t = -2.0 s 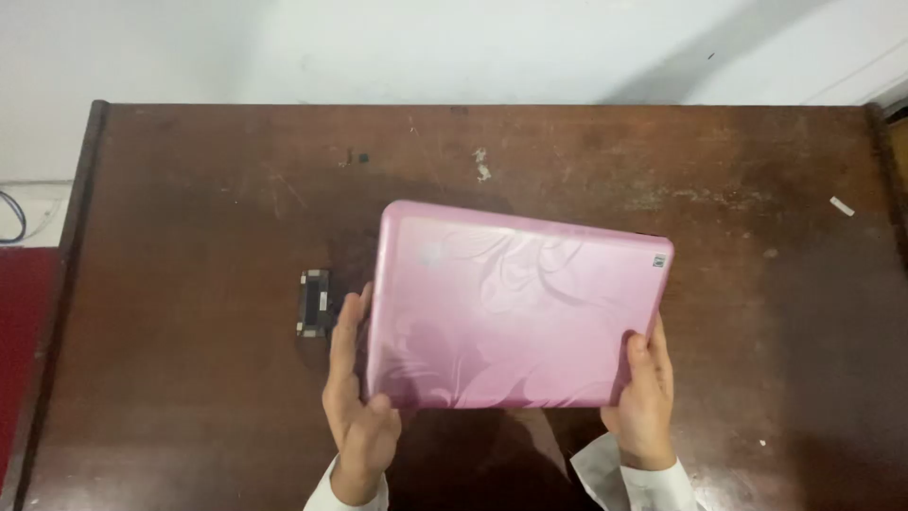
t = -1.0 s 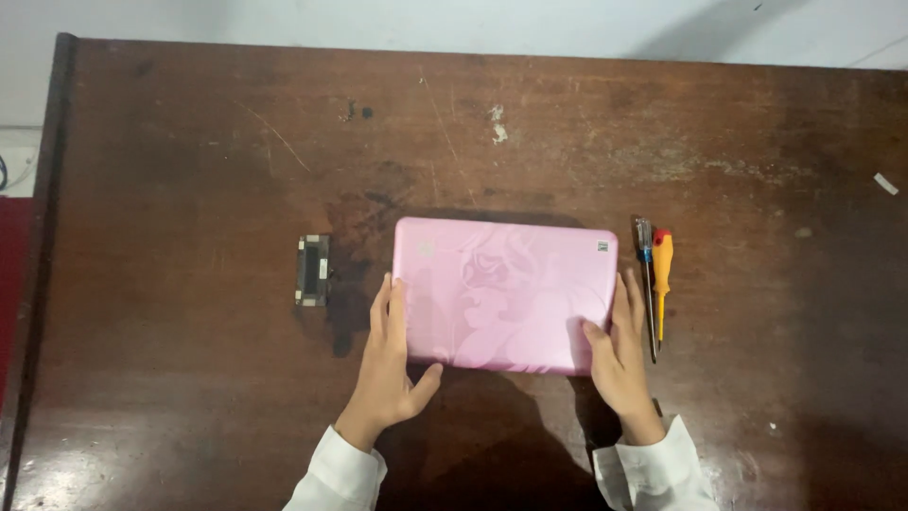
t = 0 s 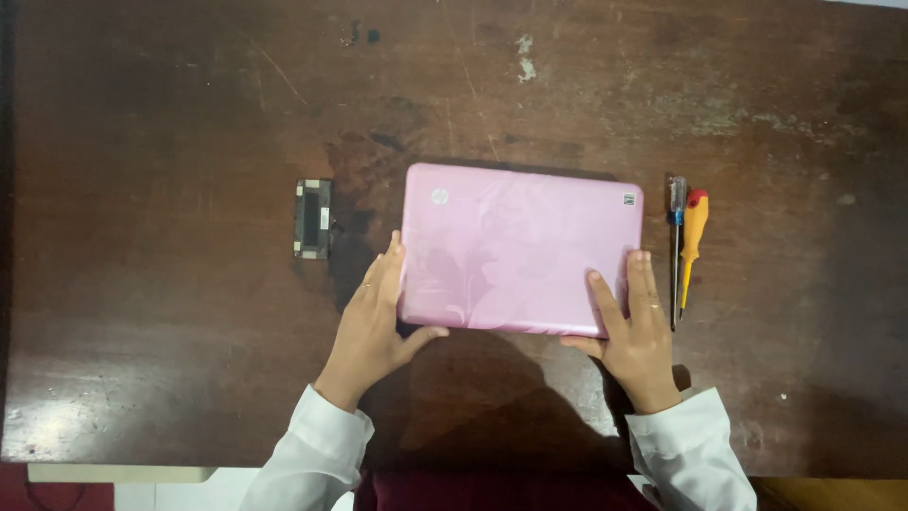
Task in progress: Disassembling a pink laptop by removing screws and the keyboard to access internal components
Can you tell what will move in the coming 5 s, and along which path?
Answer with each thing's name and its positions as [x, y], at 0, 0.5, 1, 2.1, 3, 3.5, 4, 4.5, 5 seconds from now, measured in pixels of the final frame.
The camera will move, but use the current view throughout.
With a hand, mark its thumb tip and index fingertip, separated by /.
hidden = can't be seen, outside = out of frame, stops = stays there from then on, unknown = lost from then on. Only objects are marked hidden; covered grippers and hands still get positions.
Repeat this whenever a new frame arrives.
pink laptop: [519, 251] [518, 248] [527, 244] [522, 229] [546, 280] [539, 287] [537, 282] [543, 278] [556, 279]
yellow screwdriver with red cap: [692, 241] [692, 241] [692, 241] [692, 241] [692, 241] [692, 241] [692, 241] [699, 232] [798, 263]
left hand: [448, 333]/[400, 245] [444, 328]/[370, 232] [447, 331]/[384, 238] [377, 194]/[433, 187] [401, 325]/[423, 300] [398, 338]/[395, 315] [404, 310]/[396, 301] [422, 308]/[395, 252] [428, 316]/[407, 258]
right hand: [557, 342]/[590, 274] [562, 341]/[596, 275] [596, 317]/[632, 267] [627, 293]/[622, 251] [597, 331]/[592, 309] [597, 330]/[589, 295] [611, 326]/[600, 302] [691, 249]/[713, 224] [769, 266]/[868, 265]

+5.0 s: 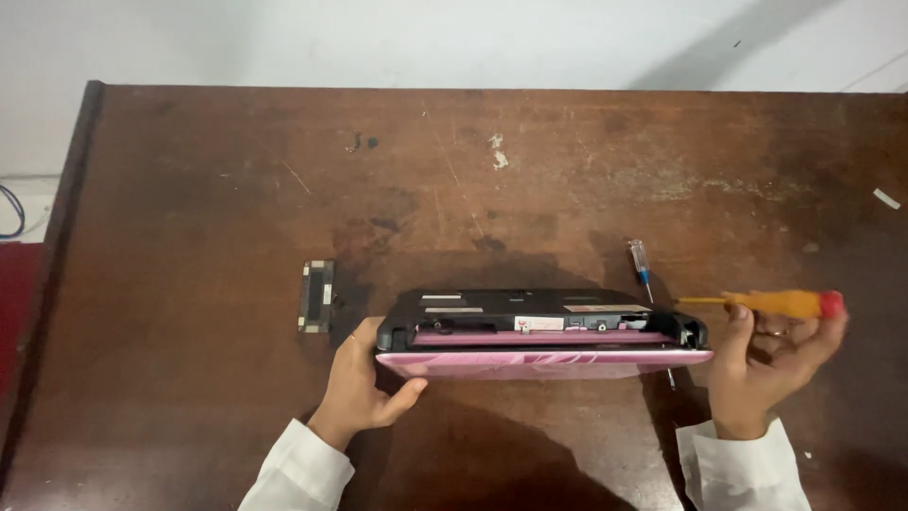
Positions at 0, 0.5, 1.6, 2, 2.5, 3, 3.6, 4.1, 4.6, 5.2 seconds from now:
pink laptop: [541, 334] [543, 337] [549, 336] [547, 335] [551, 333] [515, 353] [519, 352] [529, 347] stops
yellow screwdriver with red cap: [766, 302] [731, 316] [633, 382] [610, 387] [604, 385] [590, 352] [556, 352] [581, 386] [580, 368] [584, 361]
left hand: [422, 379]/[401, 324] [422, 381]/[409, 341] [430, 377]/[402, 367] [430, 376]/[403, 371] [431, 384]/[402, 349] [491, 396]/[482, 312] [507, 363]/[488, 327] [523, 375]/[502, 321] [537, 403]/[540, 318] [487, 314]/[521, 318]
right hand: [744, 310]/[830, 299] [784, 326]/[754, 321] [622, 395]/[576, 344] [634, 422]/[554, 355] [610, 394]/[562, 347] [550, 337]/[601, 356] [550, 417]/[563, 383] [592, 461]/[590, 440] [578, 430]/[596, 419] [599, 397]/[624, 382]

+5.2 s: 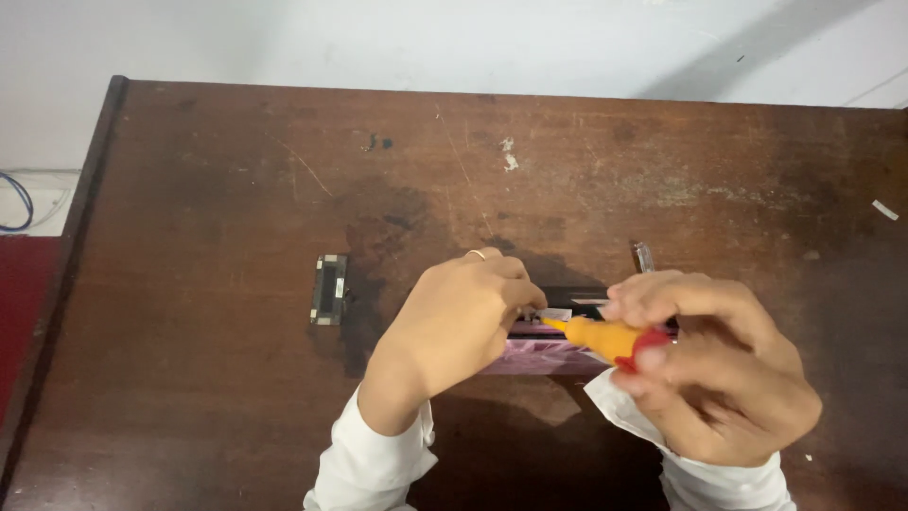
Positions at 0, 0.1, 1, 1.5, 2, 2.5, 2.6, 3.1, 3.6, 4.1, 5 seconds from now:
yellow screwdriver with red cap: [606, 339] [601, 331] [609, 331] [601, 347] [602, 331] [607, 333] [605, 340] [604, 342] [636, 341] [637, 340] [753, 354]
left hand: [505, 302]/[537, 308] [498, 304]/[537, 307] [499, 302]/[536, 315] [497, 307]/[534, 317] [509, 306]/[527, 316] [511, 309]/[529, 319] [507, 307]/[529, 317] [501, 307]/[530, 318] [510, 306]/[544, 317] [517, 307]/[536, 319] [494, 298]/[519, 324]
right hand: [620, 372]/[646, 355] [642, 355]/[654, 328] [637, 387]/[651, 326] [624, 379]/[624, 370] [641, 353]/[640, 331] [650, 353]/[643, 337] [650, 370]/[637, 352] [638, 385]/[630, 355] [692, 346]/[698, 404] [698, 339]/[701, 399] [746, 448]/[865, 407]

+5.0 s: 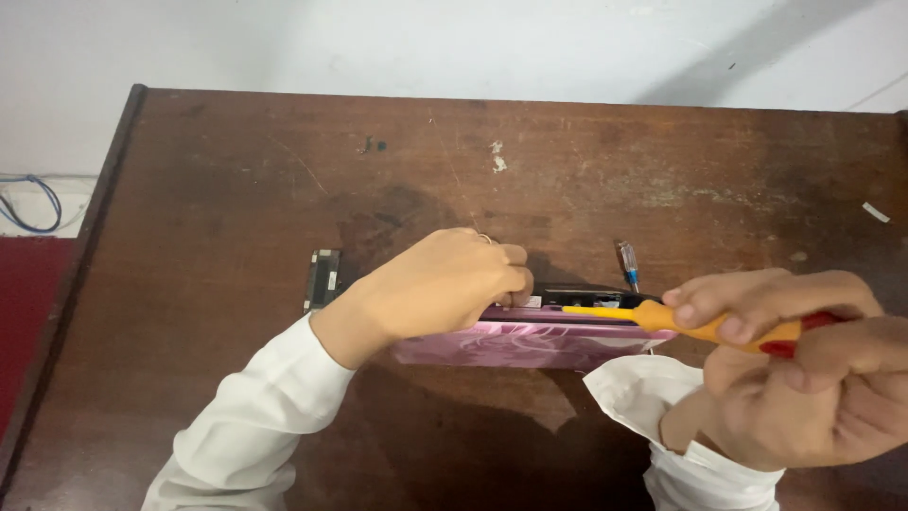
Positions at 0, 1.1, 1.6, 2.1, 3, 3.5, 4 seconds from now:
yellow screwdriver with red cap: [695, 322] [593, 304] [569, 324] [554, 328] [573, 313] [579, 322] [594, 319]
left hand: [475, 284]/[498, 310] [503, 306]/[507, 295] [496, 307]/[499, 298] [501, 304]/[504, 296] [490, 297]/[511, 308] [497, 302]/[512, 307] [503, 285]/[513, 300]
right hand: [687, 410]/[793, 368] [569, 315]/[628, 305] [555, 337]/[565, 331] [591, 363]/[585, 337] [607, 340]/[622, 313] [623, 347]/[626, 361] [649, 362]/[674, 386]

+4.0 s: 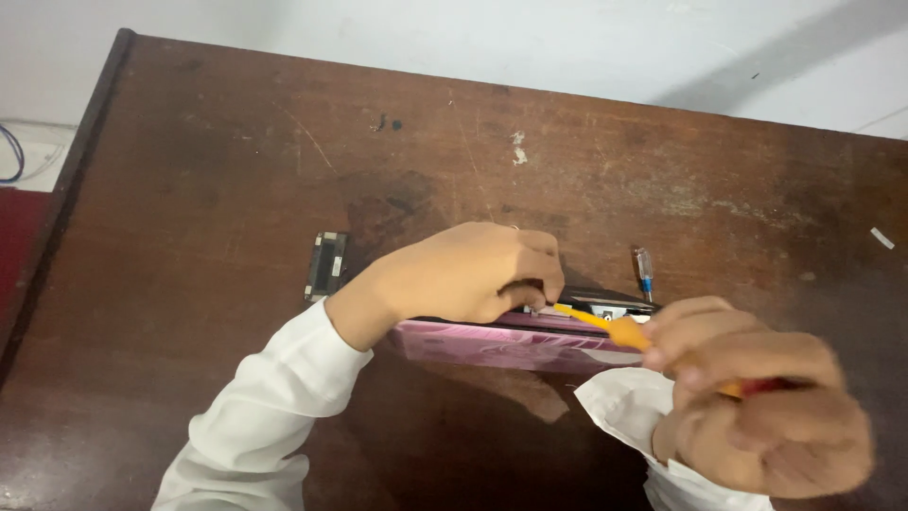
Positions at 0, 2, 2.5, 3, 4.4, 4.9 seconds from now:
pink laptop: [541, 329] [558, 320] [558, 320] [560, 319] [531, 404] [521, 362]
yellow screwdriver with red cap: [653, 343] hidden hidden [775, 344] [669, 335] [669, 335]
left hand: [533, 291]/[541, 306] [314, 277]/[323, 272] [287, 269]/[301, 257] [427, 368]/[404, 332] [420, 423]/[419, 391] [396, 323]/[420, 301]

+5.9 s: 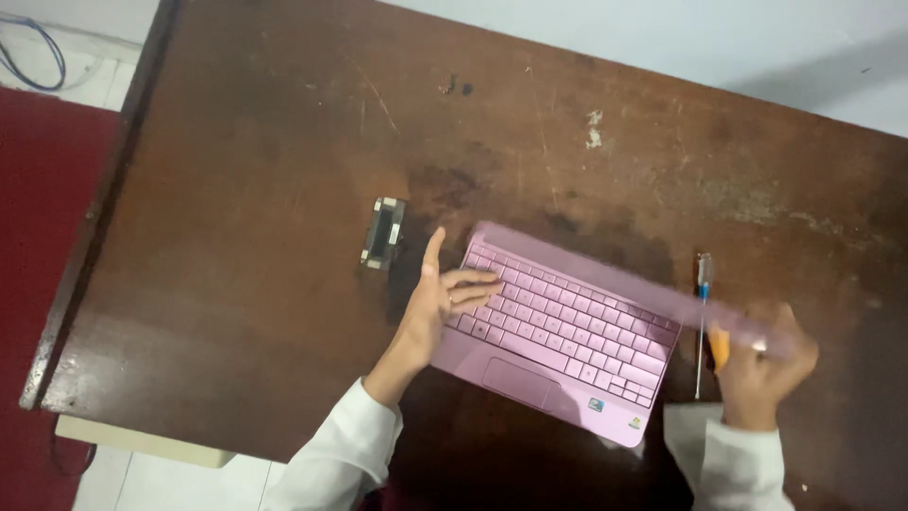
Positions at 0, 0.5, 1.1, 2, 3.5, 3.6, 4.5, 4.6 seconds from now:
pink laptop: [563, 324] [581, 275] [579, 267] stops
left hand: [421, 265]/[442, 229] [457, 288]/[459, 245] [384, 249]/[381, 244] [393, 250]/[393, 257] [511, 325]/[530, 325] [505, 312]/[528, 307] [518, 276]/[524, 257] [516, 277]/[524, 259]
right hand: [731, 325]/[720, 315] [735, 218]/[737, 269] [663, 351]/[666, 342] [642, 343]/[640, 334] [599, 368]/[622, 326] [597, 369]/[622, 325] [588, 290]/[606, 276] [589, 290]/[607, 278]

